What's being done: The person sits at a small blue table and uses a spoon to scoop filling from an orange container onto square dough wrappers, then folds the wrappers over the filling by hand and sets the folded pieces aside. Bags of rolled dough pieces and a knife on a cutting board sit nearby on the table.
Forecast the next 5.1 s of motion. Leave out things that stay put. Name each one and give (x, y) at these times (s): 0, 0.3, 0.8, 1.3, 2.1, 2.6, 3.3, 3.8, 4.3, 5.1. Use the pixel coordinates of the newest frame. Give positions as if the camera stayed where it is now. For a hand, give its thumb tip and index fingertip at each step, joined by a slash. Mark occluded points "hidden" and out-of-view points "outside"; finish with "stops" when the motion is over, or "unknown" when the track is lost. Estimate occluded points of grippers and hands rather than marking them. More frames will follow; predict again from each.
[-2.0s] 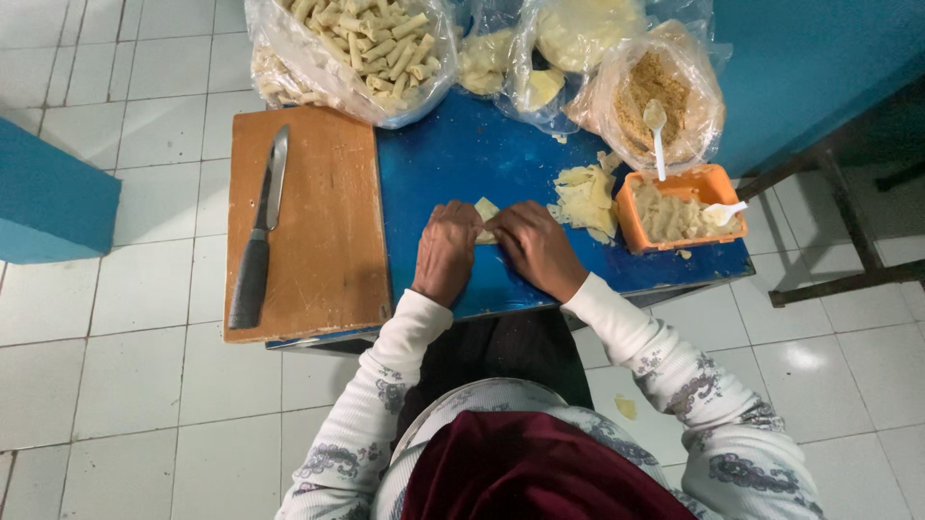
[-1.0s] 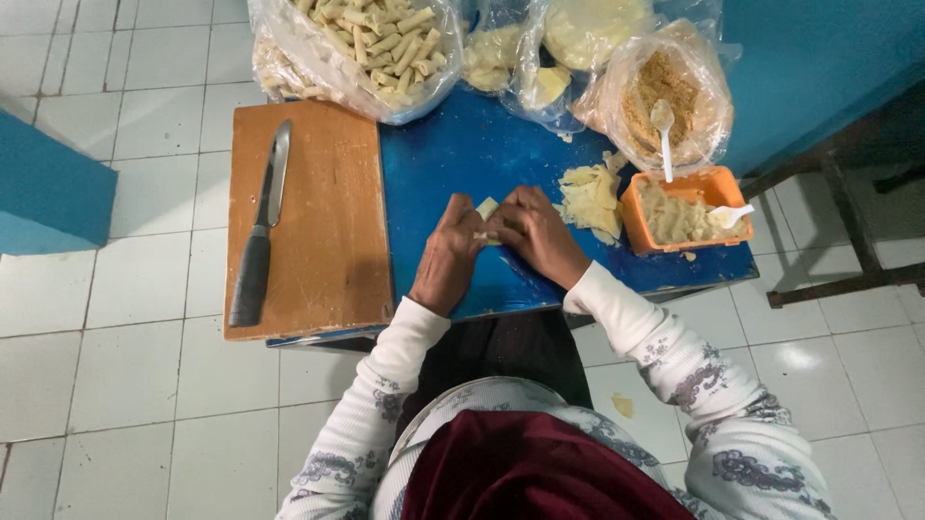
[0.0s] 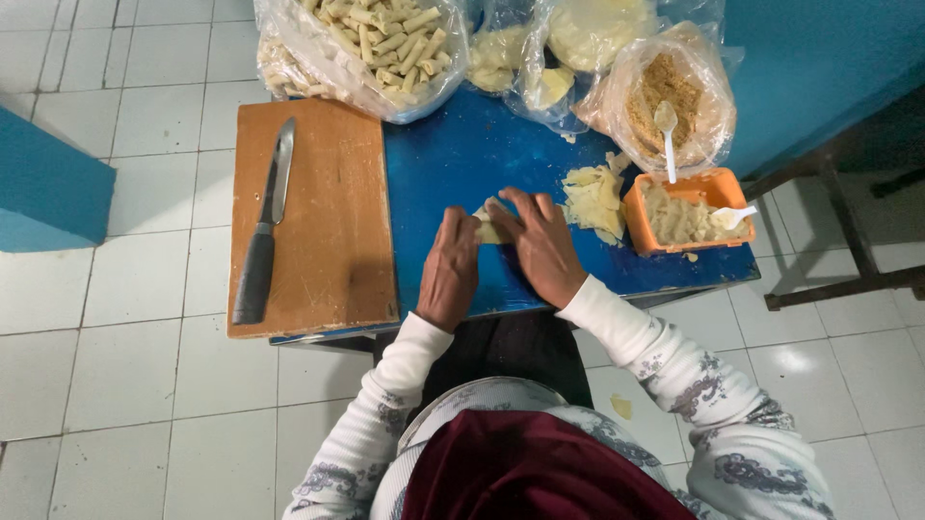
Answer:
small rolled dough wrapper: (488, 214) (488, 206) (478, 140) hidden hidden hidden hidden hidden hidden hidden
white plastic spoon: (668, 136) (668, 136) (668, 136) (669, 148) (677, 144) (672, 133) (522, 224) (525, 226) (679, 109) (665, 121)
left hand: (476, 238)/(481, 221) (486, 255)/(492, 232) (491, 260)/(496, 232) (494, 262)/(499, 231) (493, 263)/(498, 232) (489, 258)/(494, 229) (468, 232)/(460, 225) (470, 231)/(469, 213) (469, 231)/(471, 215) (478, 230)/(475, 215)
right hand: (506, 230)/(491, 204) (520, 204)/(481, 172) (481, 137)/(473, 108) (671, 109)/(673, 108) (696, 159)/(691, 146) (700, 160)/(692, 143) (550, 235)/(533, 220) (566, 242)/(543, 226) (703, 126)/(694, 110) (518, 241)/(507, 218)

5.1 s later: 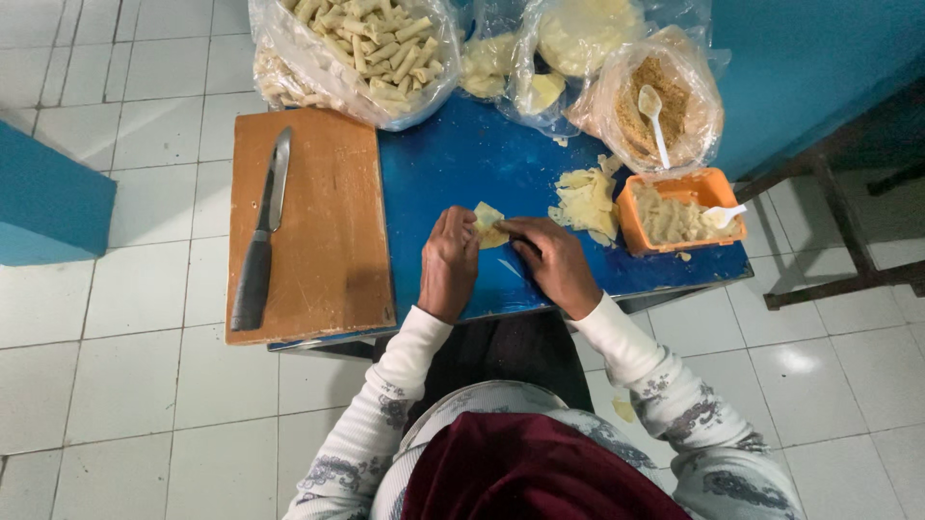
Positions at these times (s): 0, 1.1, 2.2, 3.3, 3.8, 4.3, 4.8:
dough wrapper for a filled roll: (488, 225) (487, 222) (485, 217) (482, 212) (479, 205) (490, 221) (490, 236)
left hand: (475, 234)/(471, 219) (485, 242)/(481, 232) (481, 215)/(477, 210) (470, 209)/(472, 206) (472, 215)/(477, 191) (484, 227)/(491, 212) (482, 241)/(490, 236)
right hand: (514, 244)/(503, 222) (495, 233)/(496, 224) (490, 230)/(491, 215) (506, 219)/(496, 205) (500, 210)/(490, 195) (510, 220)/(502, 215) (501, 253)/(500, 230)

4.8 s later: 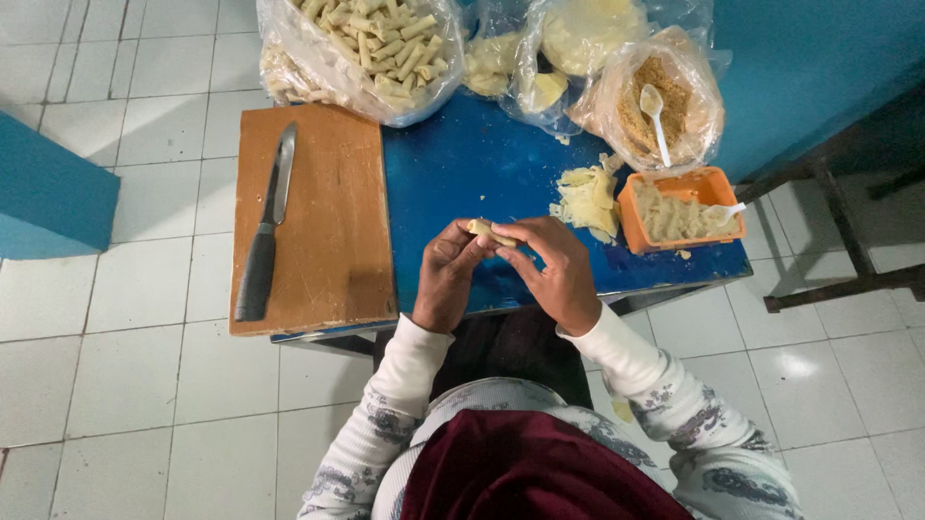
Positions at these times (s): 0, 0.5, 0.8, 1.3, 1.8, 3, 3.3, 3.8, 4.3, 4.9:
dough wrapper for a filled roll: (491, 233) (465, 136) hidden hidden hidden hidden hidden hidden hidden hidden
stack of pale yellow wrappers: (546, 91) (546, 91) (546, 91) (558, 84) (548, 134) (451, 226) (458, 220) (455, 223) (453, 222) (455, 213)
left hand: (483, 238)/(492, 233) (468, 238)/(439, 208) (464, 236)/(448, 218) (467, 248)/(454, 226) (489, 248)/(469, 209) (428, 232)/(437, 232) (443, 227)/(450, 224) (429, 228)/(435, 228) (428, 230)/(429, 229) (445, 228)/(449, 226)
right hand: (502, 250)/(501, 227) (487, 139)/(479, 132) (576, 64)/(562, 69) (526, 90)/(532, 52) (554, 141)/(573, 124) (489, 191)/(490, 185) (477, 228)/(481, 209) (525, 163)/(515, 169) (500, 209)/(493, 196) (468, 228)/(468, 218)

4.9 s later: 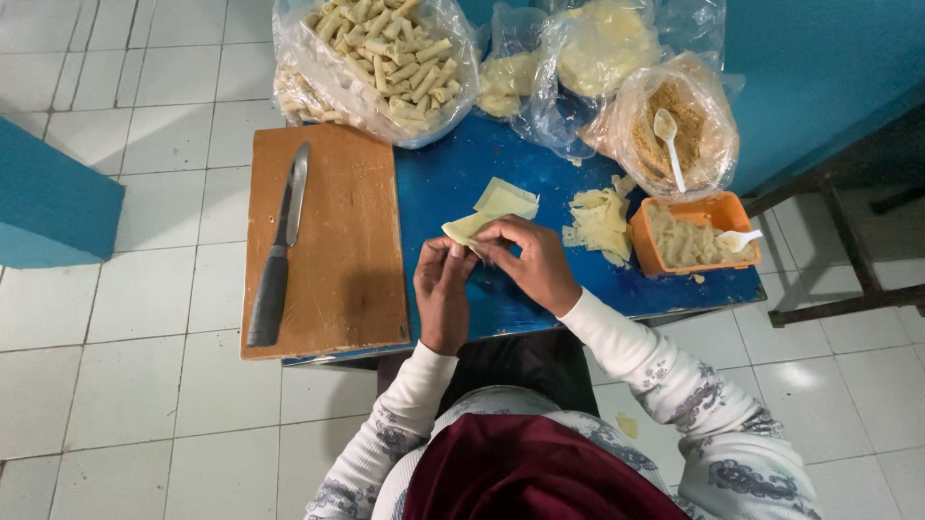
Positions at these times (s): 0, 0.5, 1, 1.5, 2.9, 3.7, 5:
stack of pale yellow wrappers: (465, 233) (480, 249) (482, 253) (479, 254) (462, 245) (474, 250) (471, 243)
left hand: (455, 246)/(459, 244) (471, 251)/(464, 243) (474, 253)/(471, 249) (468, 253)/(473, 251) (445, 249)/(447, 248) (467, 254)/(465, 256) (454, 253)/(463, 250)
right hand: (478, 247)/(478, 237) (490, 247)/(492, 248) (499, 246)/(492, 251) (502, 241)/(492, 248) (518, 212)/(516, 205) (475, 263)/(483, 245) (472, 269)/(482, 244)

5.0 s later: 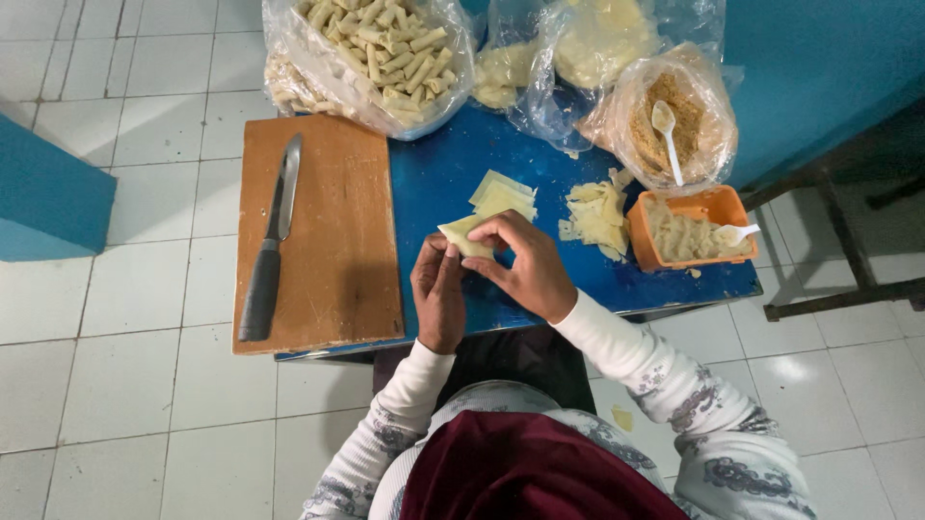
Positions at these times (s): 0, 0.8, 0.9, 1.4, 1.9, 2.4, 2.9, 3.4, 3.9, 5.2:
stack of pale yellow wrappers: (467, 237) (478, 249) (475, 248) (458, 241) (460, 239) (474, 248) (476, 254) (454, 257) stops
thin dough wrapper sheet: hidden (490, 248) (495, 239) (494, 223) (496, 226) hidden hidden hidden hidden hidden
thin dough wrapper sheet: hidden hidden hidden hidden hidden (500, 245) (504, 251) (504, 211) (501, 232) hidden
left hand: (450, 246)/(458, 244) (467, 249)/(465, 243) (463, 248)/(462, 244) (440, 251)/(432, 242) (444, 247)/(437, 236) (460, 249)/(459, 244) (479, 250)/(473, 242) (442, 252)/(439, 248) (425, 257)/(427, 251) (422, 255)/(428, 249)
right hand: (467, 262)/(478, 237) (505, 239)/(497, 243) (514, 229)/(511, 233) (514, 232)/(508, 223) (512, 240)/(504, 223) (497, 233)/(498, 236) (499, 240)/(495, 240) (523, 214)/(521, 211) (520, 260)/(513, 250) (516, 255)/(511, 247)

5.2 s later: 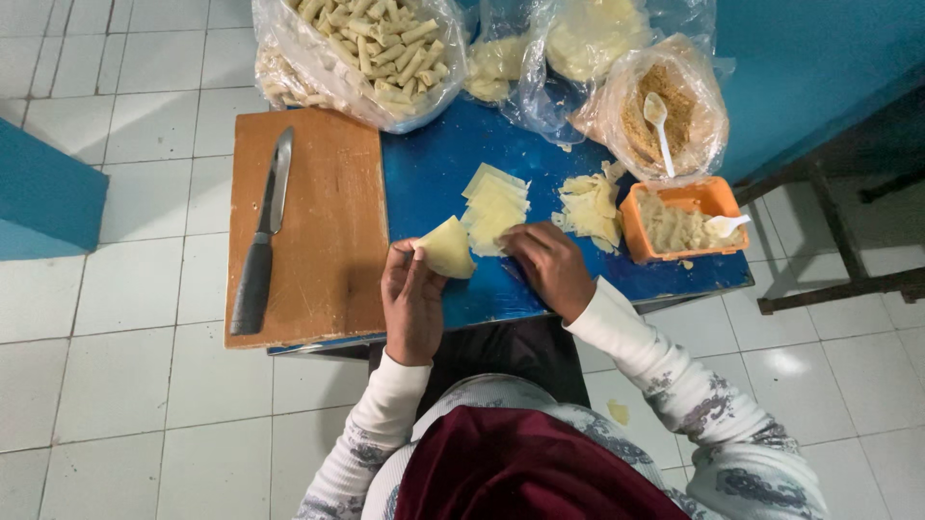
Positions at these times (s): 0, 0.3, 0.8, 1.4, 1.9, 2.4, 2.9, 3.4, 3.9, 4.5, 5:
stack of pale yellow wrappers: (445, 248) (446, 245) (470, 259) (446, 247) (455, 245) (479, 254) (459, 261) (445, 260) (488, 277) (501, 281) (513, 283)
thin dough wrapper sheet: hidden hidden hidden hidden hidden hidden (524, 227) (500, 260) hidden hidden hidden
left hand: (416, 249)/(422, 244) (432, 257)/(430, 237) (457, 256)/(455, 251) (419, 252)/(420, 245) (421, 249)/(434, 245) (473, 252)/(460, 244) (441, 249)/(443, 255) (435, 259)/(421, 240) (475, 267)/(460, 255) (484, 273)/(475, 244) (507, 306)/(503, 279)
right hand: (510, 249)/(505, 241) (505, 262)/(498, 250) (483, 263)/(481, 245) (516, 244)/(508, 233) (498, 272)/(498, 247) (493, 252)/(486, 256) (540, 212)/(534, 215) (520, 296)/(503, 274) (506, 281)/(507, 269) (511, 273)/(519, 259) (620, 271)/(642, 219)

